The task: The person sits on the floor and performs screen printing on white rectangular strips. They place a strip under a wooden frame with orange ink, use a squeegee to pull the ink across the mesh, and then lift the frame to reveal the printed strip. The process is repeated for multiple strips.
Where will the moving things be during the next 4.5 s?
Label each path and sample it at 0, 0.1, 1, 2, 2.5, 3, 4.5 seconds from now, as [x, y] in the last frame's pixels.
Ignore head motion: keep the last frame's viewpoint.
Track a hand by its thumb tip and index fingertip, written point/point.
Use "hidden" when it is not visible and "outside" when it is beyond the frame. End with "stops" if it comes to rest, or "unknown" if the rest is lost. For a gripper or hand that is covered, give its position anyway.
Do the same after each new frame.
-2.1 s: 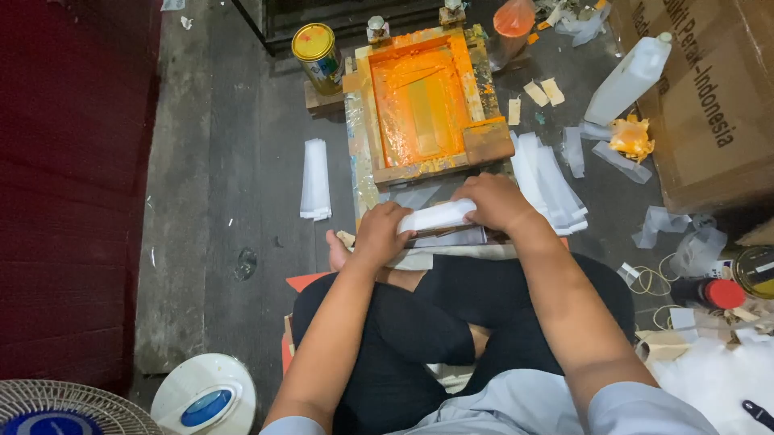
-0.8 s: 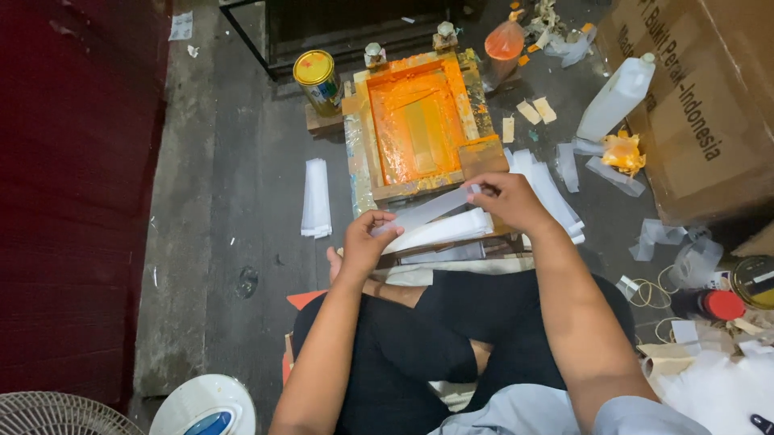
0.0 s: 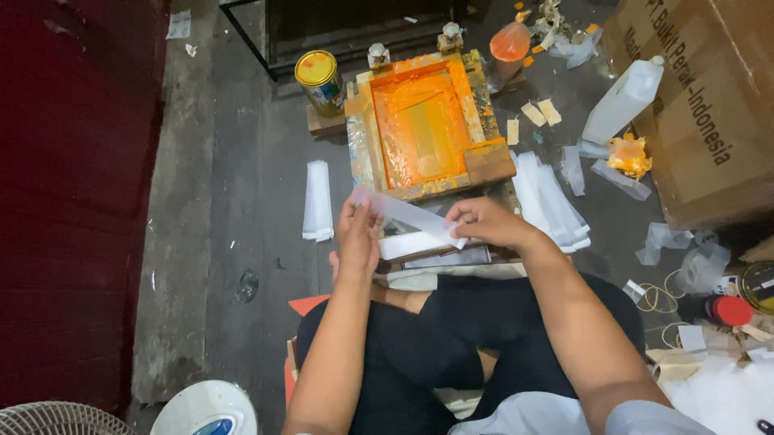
translucent white strip: [408, 215] [414, 186] [446, 183] [475, 203] [467, 201] [472, 196] [459, 184]
left hand: [369, 200]/[362, 192] [395, 204]/[383, 181] [438, 239]/[428, 196] [443, 264]/[450, 220] [442, 234]/[455, 232] [441, 240]/[441, 230] [435, 232]/[428, 222]
right hand: [455, 230]/[445, 221] [448, 222]/[443, 214] [449, 202]/[447, 201] [498, 156]/[496, 154] [497, 151]/[497, 148] [523, 136]/[486, 137] [465, 183]/[466, 169]

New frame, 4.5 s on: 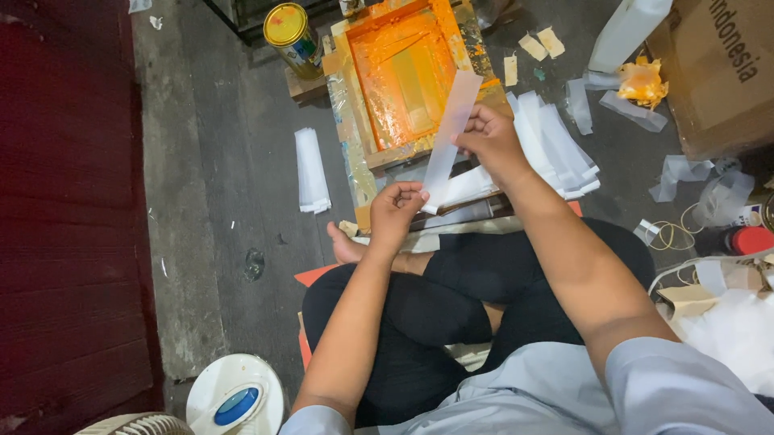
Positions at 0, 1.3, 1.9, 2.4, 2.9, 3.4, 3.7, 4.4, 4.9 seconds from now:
translucent white strip: [449, 140] [455, 163] [452, 156] [446, 169] [435, 170] [403, 189] [411, 196] [416, 167] [408, 113]
wooden screen frame with orange ink: [405, 77] [405, 77] [405, 77] [405, 77] [405, 77] [405, 77] [408, 79] [396, 40] [387, 29]
wooden squeegee: [486, 98] [486, 98] [486, 98] [486, 98] [486, 98] [486, 98] [480, 108] [478, 34] [478, 8]
left hand: [429, 194]/[421, 185] [422, 210]/[425, 195] [419, 207]/[414, 181] [418, 221]/[410, 197] [405, 222]/[402, 199] [398, 224]/[385, 194] [399, 226]/[389, 200] [409, 204]/[407, 180] [420, 145]/[406, 129]
right hand: [455, 139]/[454, 123] [495, 115]/[494, 112] [469, 133]/[472, 116] [447, 161]/[450, 158] [476, 120]/[474, 116] [458, 159]/[435, 106] [462, 143]/[445, 111] [446, 80]/[448, 55] [445, 48]/[437, 37]

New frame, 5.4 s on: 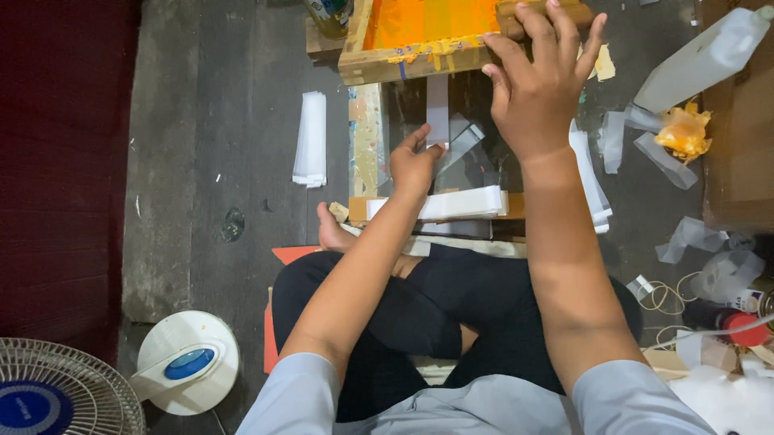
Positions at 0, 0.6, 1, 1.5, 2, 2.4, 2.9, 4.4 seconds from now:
translucent white strip: [438, 109] [438, 108] [440, 111] [439, 137] hidden hidden hidden hidden
wooden screen frame with orange ink: [429, 14] [430, 16] [434, 14] [437, 40] [433, 69] stops
wooden squeegee: [543, 18] [544, 20] [547, 20] [530, 76] [504, 125] [483, 81] [425, 54] [420, 70]
left hand: [443, 146]/[429, 126] [444, 147]/[429, 125] [443, 149]/[425, 127] [353, 166]/[353, 154] [353, 156]/[354, 146] [364, 144]/[365, 133] [364, 138]/[364, 128] [356, 140]/[358, 125]
right hand: [490, 50]/[486, 41] [491, 52]/[488, 42] [492, 55]/[489, 43] [479, 118]/[491, 66] [475, 160]/[477, 117] [473, 87]/[460, 76] [431, 63]/[409, 48] [425, 90]/[411, 74]

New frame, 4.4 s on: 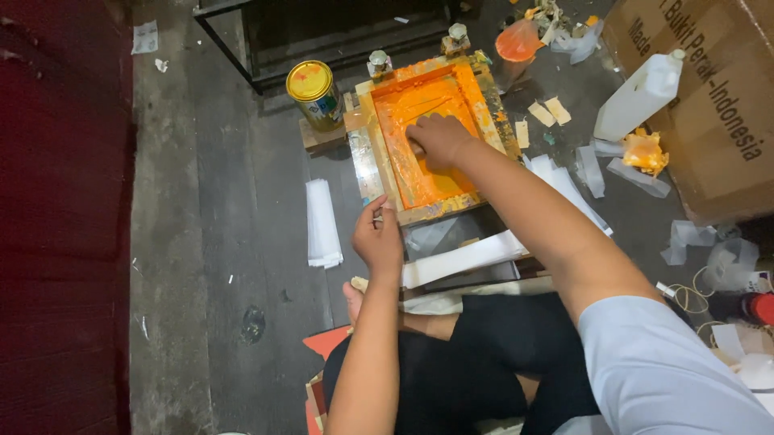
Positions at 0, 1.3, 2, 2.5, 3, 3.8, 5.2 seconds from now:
wooden squeegee: [428, 143] [431, 152] [441, 190] [427, 129] [452, 193] [433, 136] [450, 190]
right hand: [432, 158]/[417, 147] [435, 170]/[423, 158] [442, 203]/[433, 201] [420, 141]/[416, 131] [451, 206]/[441, 201] [429, 158]/[424, 142] [453, 202]/[447, 204]

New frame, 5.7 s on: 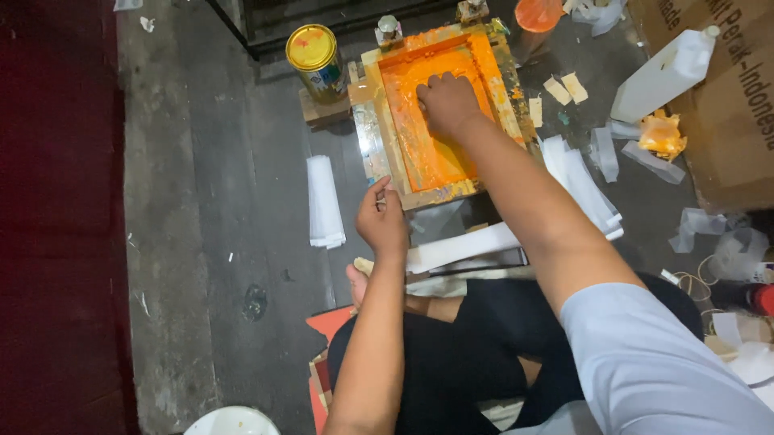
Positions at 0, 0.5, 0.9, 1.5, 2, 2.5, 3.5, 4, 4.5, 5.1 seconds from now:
wooden screen frame with orange ink: [443, 115] [443, 115] [443, 115] [443, 115] [439, 112] [440, 111] [441, 74] stops
wooden squeegee: [439, 101] [459, 170] [439, 97] [479, 160] [520, 148] [513, 148] [529, 74] stops
left hand: [387, 190]/[388, 178] [385, 195]/[383, 184] [386, 195]/[384, 183] [385, 201]/[385, 188] [389, 207]/[389, 196] [391, 212]/[392, 201] [473, 181]/[433, 175] [458, 185]/[423, 174] [450, 194]/[418, 183] [447, 196]/[431, 188]
right hand: [424, 110]/[424, 98] [459, 189]/[454, 185] [426, 111]/[425, 99] [477, 184]/[458, 169] [524, 166]/[498, 150] [508, 182]/[495, 149] [532, 114]/[533, 90] [529, 114]/[535, 85] stops

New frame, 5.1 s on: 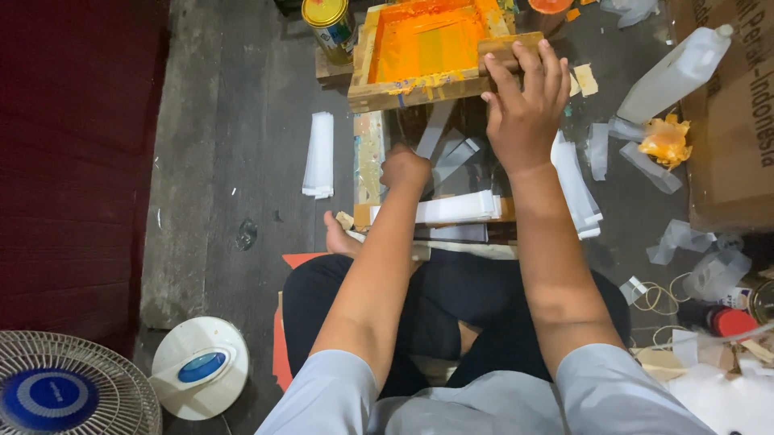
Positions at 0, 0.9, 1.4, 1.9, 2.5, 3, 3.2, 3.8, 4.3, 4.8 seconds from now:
translucent white strip: [434, 129] [409, 189] [399, 165] [436, 161] [402, 165] [325, 179] [308, 160] [296, 144] stops
wooden screen frame with orange ink: [427, 41] [434, 82] stops
wooden squeegee: [510, 52] [503, 127] [499, 133] stops
left hand: [421, 165]/[411, 156] [391, 222]/[397, 204] [399, 203]/[399, 186] [416, 220]/[415, 200] [371, 210]/[362, 212] [312, 233]/[315, 209] [284, 201]/[295, 188] [296, 188]/[297, 182] [300, 188]/[300, 175] [301, 188]/[303, 174]
right hand: [489, 89]/[489, 61] [480, 158]/[474, 120] [412, 185]/[415, 178] [448, 134]/[447, 133] [442, 124]/[442, 115] [353, 135]/[350, 130] [332, 122]/[320, 91] [294, 99]/[291, 101] [300, 104]/[291, 105] [307, 121]/[298, 110]

